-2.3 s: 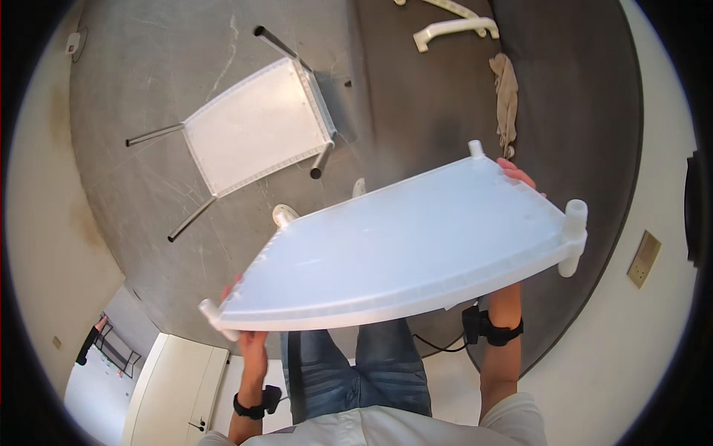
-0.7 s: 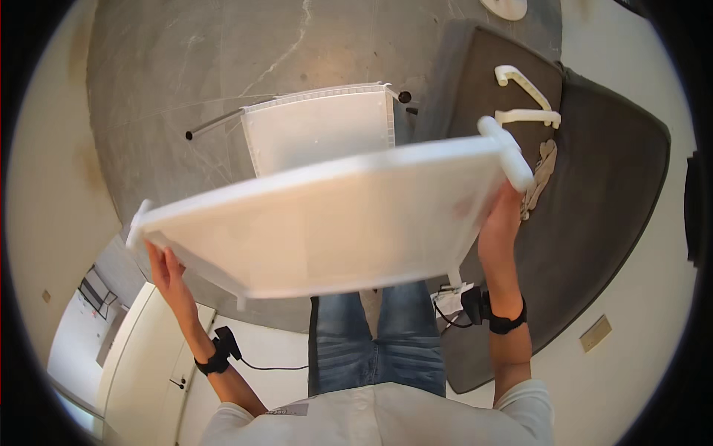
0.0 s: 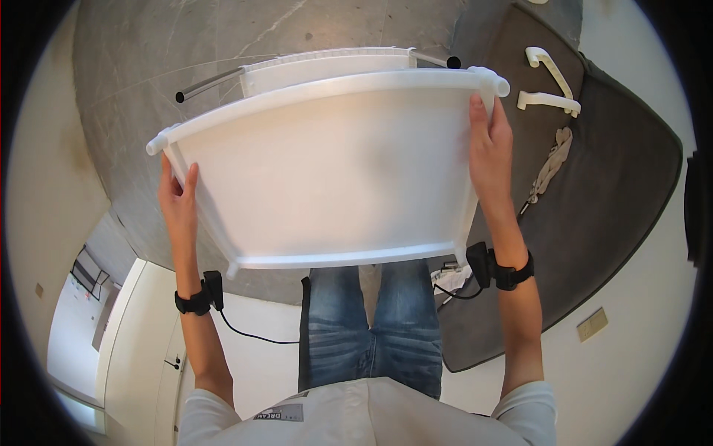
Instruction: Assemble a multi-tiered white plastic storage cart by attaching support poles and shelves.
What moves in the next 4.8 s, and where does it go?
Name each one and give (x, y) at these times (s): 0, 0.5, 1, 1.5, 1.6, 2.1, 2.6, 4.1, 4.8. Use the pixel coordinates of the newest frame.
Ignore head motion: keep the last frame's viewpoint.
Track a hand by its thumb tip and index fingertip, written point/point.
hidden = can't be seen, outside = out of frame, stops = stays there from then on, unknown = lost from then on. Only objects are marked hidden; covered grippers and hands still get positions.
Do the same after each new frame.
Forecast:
white plastic shelf tray: (332, 173) (312, 250) (331, 255) (315, 220) (307, 210) (314, 165) (311, 163) (305, 169) (333, 195)
left hand: (195, 167)/(170, 149) (111, 283)/(104, 244) (141, 305)/(142, 260) (189, 285)/(194, 262) (197, 277)/(195, 252) (221, 244)/(216, 220) (210, 236)/(212, 219) (189, 229)/(190, 216) (195, 294)/(183, 289)
right hand: (480, 97)/(470, 99) (577, 188)/(550, 155) (484, 264)/(496, 198) (416, 282)/(432, 220) (411, 272)/(425, 215) (402, 210)/(395, 158) (401, 184)/(398, 142) (402, 200)/(381, 174) (460, 200)/(437, 167)

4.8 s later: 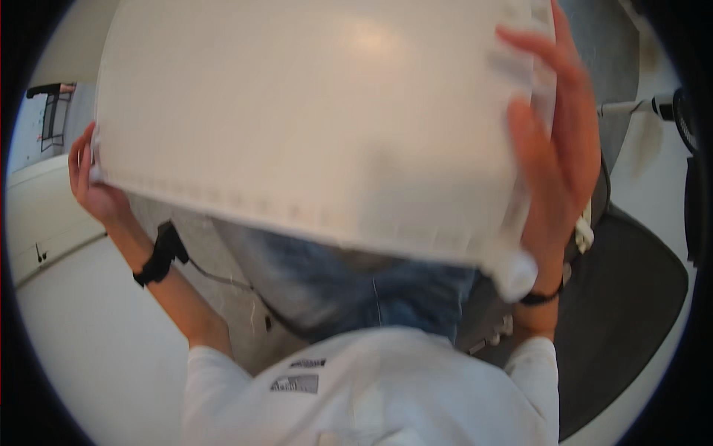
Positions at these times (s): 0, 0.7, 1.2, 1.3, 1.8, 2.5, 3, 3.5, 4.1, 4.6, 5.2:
white plastic shelf tray: (312, 111) (272, 112) (239, 103) (236, 133) (167, 276) outside (211, 45) (249, 32) (258, 32) (261, 33) (334, 57)
white cart frame with metal poles: outside outside outside outside outside outside outside outside (274, 119) (279, 127) (301, 140)
left hand: (87, 153)/(85, 135) (106, 92)/(113, 70) (116, 96)/(137, 58) (113, 135)/(132, 106) (88, 380)/(77, 353) (47, 89)/(66, 71) (106, 78)/(127, 47) (132, 69)/(155, 44) (145, 58)/(174, 40) (145, 65)/(167, 44) (411, 240)/(414, 199)
right hand: (531, 118)/(509, 46) (532, 244)/(531, 180) (545, 230)/(549, 160) (525, 245)/(518, 177) (290, 410)/(220, 346) (654, 292)/(673, 114) (555, 166)/(557, 67) (564, 115)/(568, 55) (533, 119)/(536, 62) (524, 123)/(525, 64) (469, 117)/(480, 46)

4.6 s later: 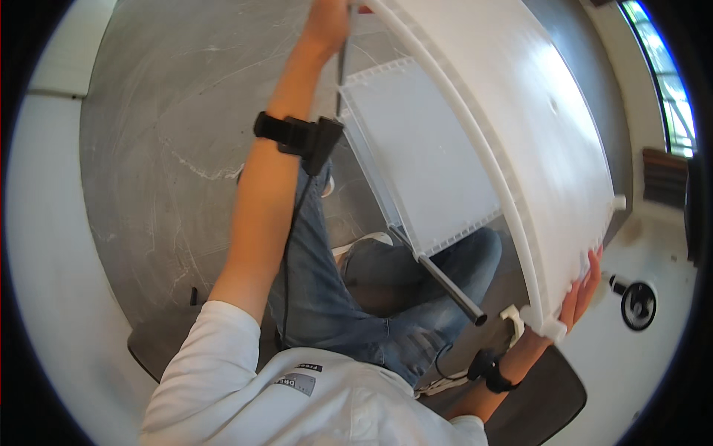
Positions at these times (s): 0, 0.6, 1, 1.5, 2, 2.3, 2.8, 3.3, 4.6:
white plastic shelf tray: (524, 111) (554, 196) (540, 201) (536, 214) (538, 205) (503, 150) (489, 130) (500, 99) (437, 78)
white cart frame with metal poles: (418, 162) (448, 200) (432, 188) (433, 199) (434, 198) (424, 198) (563, 214) (428, 196) (365, 175)
left hand: outside (477, 317)/(488, 288) (472, 310)/(482, 282) (481, 316)/(483, 291) (484, 312)/(494, 289) (472, 306)/(478, 288) (435, 279)/(439, 273) (366, 207)/(382, 197) (343, 184)/(328, 150)
right hand: (578, 282)/(591, 248) (580, 281)/(600, 249) (556, 274)/(576, 250) (551, 283)/(568, 259) (552, 280)/(567, 256) (589, 275)/(593, 250) (584, 199)/(564, 189) (558, 206)/(535, 192) (487, 220)/(448, 177)

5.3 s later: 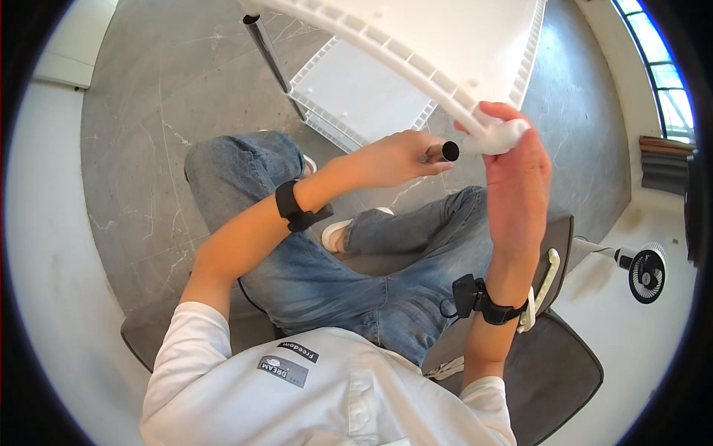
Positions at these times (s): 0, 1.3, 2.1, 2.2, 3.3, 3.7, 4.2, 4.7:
white plastic shelf tray: (435, 33) (416, 34) (409, 7) (428, 12) (441, 13) (433, 17) (426, 41) (447, 43)
white cart frame with metal poles: (362, 98) (347, 99) (340, 96) (342, 96) (395, 101) (362, 105) (319, 92) (385, 98)
left hand: (449, 172)/(428, 167) (451, 170)/(443, 163) (281, 22)/(314, 44) (289, 22)/(323, 48) (303, 35)/(319, 38) (276, 31)/(301, 41) (242, 8)/(254, 1) (351, 196)/(367, 154)
right hand: (536, 129)/(489, 106) (510, 152)/(465, 136) (572, 179)/(546, 148) (577, 182)/(556, 151) (277, 34)/outside (559, 133)/(534, 113) (455, 162)/(412, 141) (540, 114)/(541, 110)

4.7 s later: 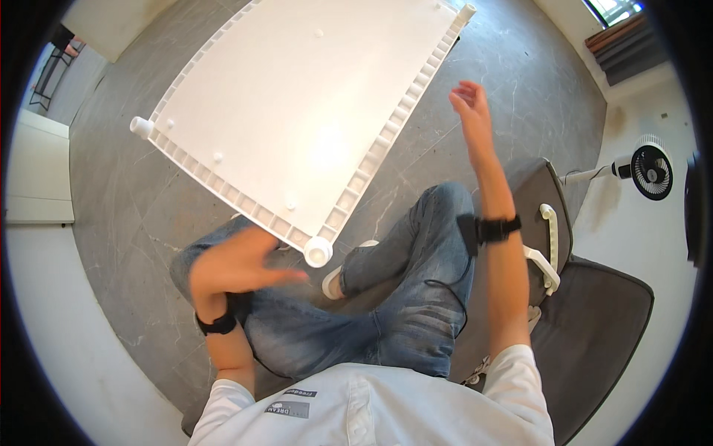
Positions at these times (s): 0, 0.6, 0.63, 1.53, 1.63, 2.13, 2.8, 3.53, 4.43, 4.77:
white plastic shelf tray: (301, 100) (300, 68) (296, 69) (264, 104) (264, 104) (310, 115) (310, 123) (276, 127) (282, 120) (276, 110)
white cart frame with metal poles: (282, 172) (343, 149) (337, 150) (271, 202) (271, 202) (259, 194) (265, 188) (272, 194) hidden hidden
left hand: (297, 261)/(298, 219) (240, 214)/(239, 215) (219, 201)/(223, 201) (265, 214)/(258, 182) (353, 224)/(340, 178) (424, 196)/(401, 202) (426, 198)/(409, 199) (424, 195)/(428, 173) (430, 189)/(435, 167) (410, 189)/(424, 177)
right hand: (453, 92)/(455, 85) (429, 79)/(433, 80) (428, 86)/(433, 87) (404, 202)/(437, 149) (420, 202)/(460, 143) (493, 145)/(424, 163) (498, 98)/(453, 155) (496, 156)/(453, 121) (503, 183)/(463, 152) (483, 186)/(428, 164)

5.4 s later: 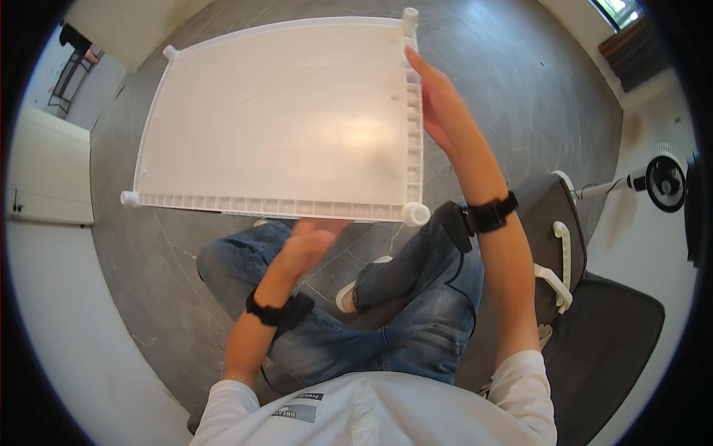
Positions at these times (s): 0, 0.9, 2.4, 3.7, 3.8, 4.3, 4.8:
white plastic shelf tray: (284, 123) (390, 101) (401, 68) (394, 125) (372, 102) (370, 97) (338, 53)
white cart frame with metal poles: hidden (445, 216) (430, 176) (446, 232) (445, 211) (453, 212) (423, 171)
white plastic cart handle: (553, 281) (553, 281) (568, 293) (543, 307) (548, 301) (554, 313) (554, 313)
left hand: (314, 234)/(351, 198) (278, 157)/(311, 149) (287, 114)/(327, 115) (378, 268)/(365, 237) (355, 252)/(352, 231) (382, 245)/(376, 247) (318, 146)/(322, 139)
right hand: (409, 54)/(390, 62) (513, 164)/(500, 156) (542, 265)/(551, 260) (526, 295)/(528, 291) (519, 292)/(525, 285) (508, 367)/(520, 368) (470, 178)/(489, 150)

